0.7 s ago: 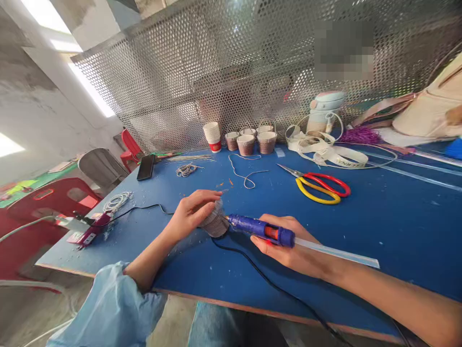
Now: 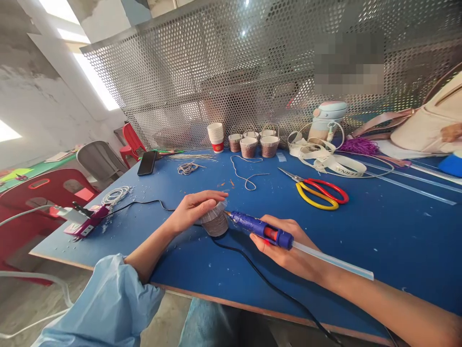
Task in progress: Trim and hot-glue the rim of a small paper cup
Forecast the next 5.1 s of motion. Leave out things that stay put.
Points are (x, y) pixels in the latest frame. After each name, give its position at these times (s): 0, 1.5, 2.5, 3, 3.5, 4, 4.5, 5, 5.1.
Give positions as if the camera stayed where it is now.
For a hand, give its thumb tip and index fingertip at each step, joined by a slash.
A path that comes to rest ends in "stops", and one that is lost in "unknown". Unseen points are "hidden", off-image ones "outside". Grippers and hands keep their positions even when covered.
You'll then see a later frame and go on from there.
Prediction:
small twine-wrapped paper cup with white rim: (215, 219) (217, 218) (214, 221) (215, 222) (216, 224) (220, 232) (222, 218) stops
blue hot glue gun: (261, 229) (256, 249) (261, 240) (262, 229) (270, 214) (278, 207) stops
left hand: (216, 201)/(225, 203) (216, 194)/(233, 199) (218, 197)/(230, 201) (221, 204)/(228, 203) (221, 210)/(226, 207) (227, 216)/(234, 219) (227, 218)/(221, 223) (234, 227)/(225, 225) (233, 234)/(225, 217)
right hand: (254, 235)/(263, 242) (251, 252)/(252, 251) (256, 244)/(258, 249) (255, 235)/(264, 243) (259, 221)/(270, 230) (265, 214)/(283, 227) (264, 215)/(278, 227) (264, 215)/(275, 225) (264, 214)/(274, 223)

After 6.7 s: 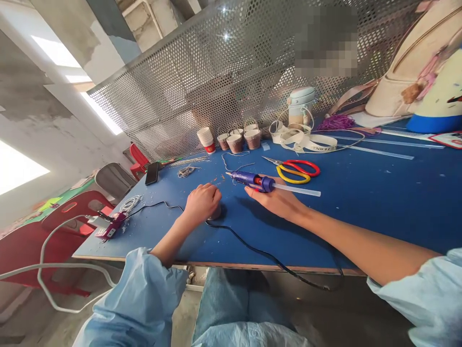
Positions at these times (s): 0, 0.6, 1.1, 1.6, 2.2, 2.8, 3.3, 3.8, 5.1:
small twine-wrapped paper cup with white rim: (214, 208) (213, 208) (215, 208) (208, 203) (212, 203) (205, 197) hidden hidden hidden
blue hot glue gun: (252, 180) (253, 179) (253, 179) (252, 179) (259, 175) (261, 174) (268, 171) (243, 179) (243, 179)
loose piece of twine: (231, 169) (231, 169) (231, 169) (231, 169) (231, 169) (231, 169) (231, 169) (218, 171) (185, 182)
left hand: (217, 191)/(215, 201) (216, 209)/(225, 196) (216, 192)/(218, 190) (211, 187)/(211, 176) (220, 196)/(219, 196) (215, 185)/(220, 189) (215, 187)/(220, 182) (221, 195)/(223, 194) (217, 197)/(218, 198)
right hand: (245, 188)/(253, 195) (248, 187)/(254, 192) (248, 186)/(256, 192) (249, 186)/(256, 191) (254, 184)/(258, 191) (252, 180)/(255, 182) (265, 182)/(274, 181) (218, 166)/(221, 168) (194, 165)/(199, 167)

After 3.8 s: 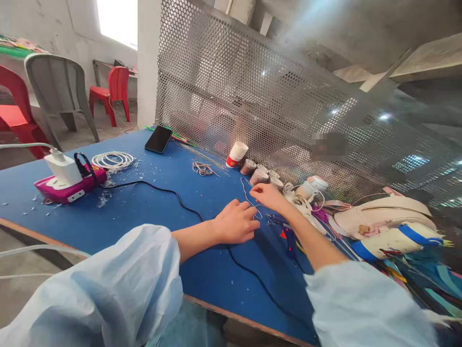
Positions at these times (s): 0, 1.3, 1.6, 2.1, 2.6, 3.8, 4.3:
small twine-wrapped paper cup with white rim: hidden hidden hidden hidden (251, 217) (241, 217) (246, 218)
blue hot glue gun: (284, 231) (284, 231) (289, 231) (277, 210) (283, 213) stops
scissors with red and yellow handles: (306, 240) (306, 240) (306, 240) (306, 240) (297, 236) (298, 236) (352, 229)
loose piece of twine: (248, 197) (212, 187) stops
left hand: (252, 230)/(250, 227) (249, 231)/(245, 229) (250, 229)/(244, 229) (246, 220)/(243, 224) (257, 201)/(257, 203) (231, 219)/(238, 217) (239, 218)/(240, 213)
right hand: (250, 193)/(250, 195) (293, 212)/(282, 209) (295, 249)/(293, 246) (268, 213)/(267, 215) (299, 234)/(295, 231) (296, 237)/(300, 235) (352, 225)/(332, 218)

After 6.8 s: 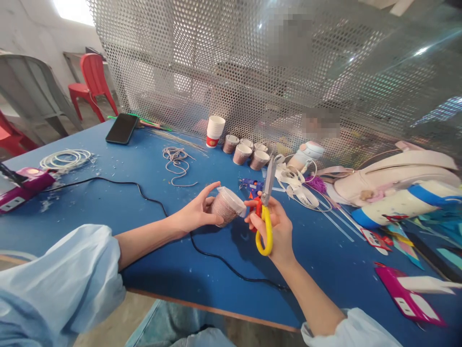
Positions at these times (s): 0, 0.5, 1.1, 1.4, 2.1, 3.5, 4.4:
small twine-wrapped paper cup with white rim: (227, 206) (226, 218) (215, 198) (222, 205) (224, 212) (214, 200) (212, 208)
scissors with red and yellow handles: (264, 209) (256, 214) (251, 228) (257, 220) (246, 218) (252, 222) (255, 224)
left hand: (225, 221)/(220, 182) (226, 228)/(228, 198) (220, 206)/(215, 176) (220, 221)/(220, 192) (214, 201)/(223, 188) (214, 197)/(209, 189) (215, 216)/(207, 209)
right hand: (250, 213)/(259, 197) (241, 218)/(251, 201) (244, 231)/(239, 219) (245, 221)/(247, 206) (237, 221)/(241, 205) (242, 229)/(241, 214) (251, 226)/(240, 225)

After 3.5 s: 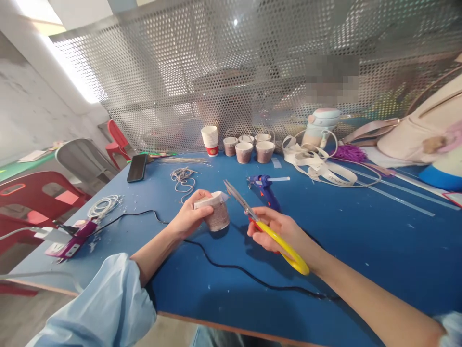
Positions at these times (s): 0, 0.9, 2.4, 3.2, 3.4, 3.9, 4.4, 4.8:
small twine-wrapped paper cup with white rim: (215, 211) (215, 220) (205, 223) (205, 228) (206, 228) (206, 233) (204, 238) (203, 241)
scissors with red and yellow handles: (260, 225) (265, 226) (258, 247) (256, 248) (257, 248) (259, 249) stops
left hand: (213, 208)/(211, 201) (219, 227)/(214, 221) (200, 216)/(197, 220) (198, 218)/(195, 222) (198, 219)/(196, 222) (201, 223)/(195, 224) (201, 226)/(197, 227) (201, 228)/(196, 228)
right hand: (248, 235)/(248, 218) (258, 230)/(253, 229) (251, 259)/(248, 247) (250, 260)/(246, 246) (249, 259)/(246, 246) (250, 260)/(250, 247) (252, 262)/(253, 250) (257, 261)/(253, 250)

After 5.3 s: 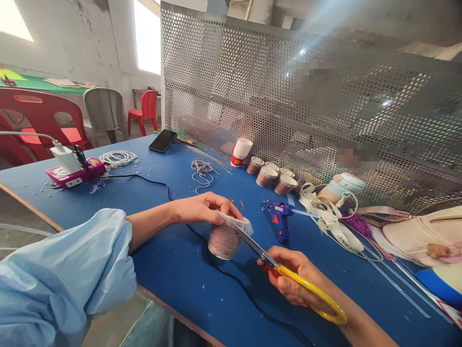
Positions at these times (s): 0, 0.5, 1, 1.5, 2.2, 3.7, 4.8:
small twine-wrapped paper cup with white rim: (227, 236) (225, 240) (224, 239) (220, 244) (216, 247) (220, 244) (230, 227)
scissors with red and yellow handles: (278, 268) (280, 274) (278, 271) (279, 276) (279, 275) (284, 283) (272, 271)
left hand: (229, 224)/(217, 223) (229, 230)/(218, 228) (229, 229)/(217, 229) (228, 238)/(215, 233) (222, 245)/(213, 239) (228, 237)/(219, 238) (235, 219)/(230, 223)
right hand: (278, 280)/(261, 269) (284, 287)/(263, 275) (282, 282)/(262, 274) (282, 291)/(265, 281) (281, 290)/(268, 282) (285, 298)/(267, 288) (266, 278)/(256, 270)

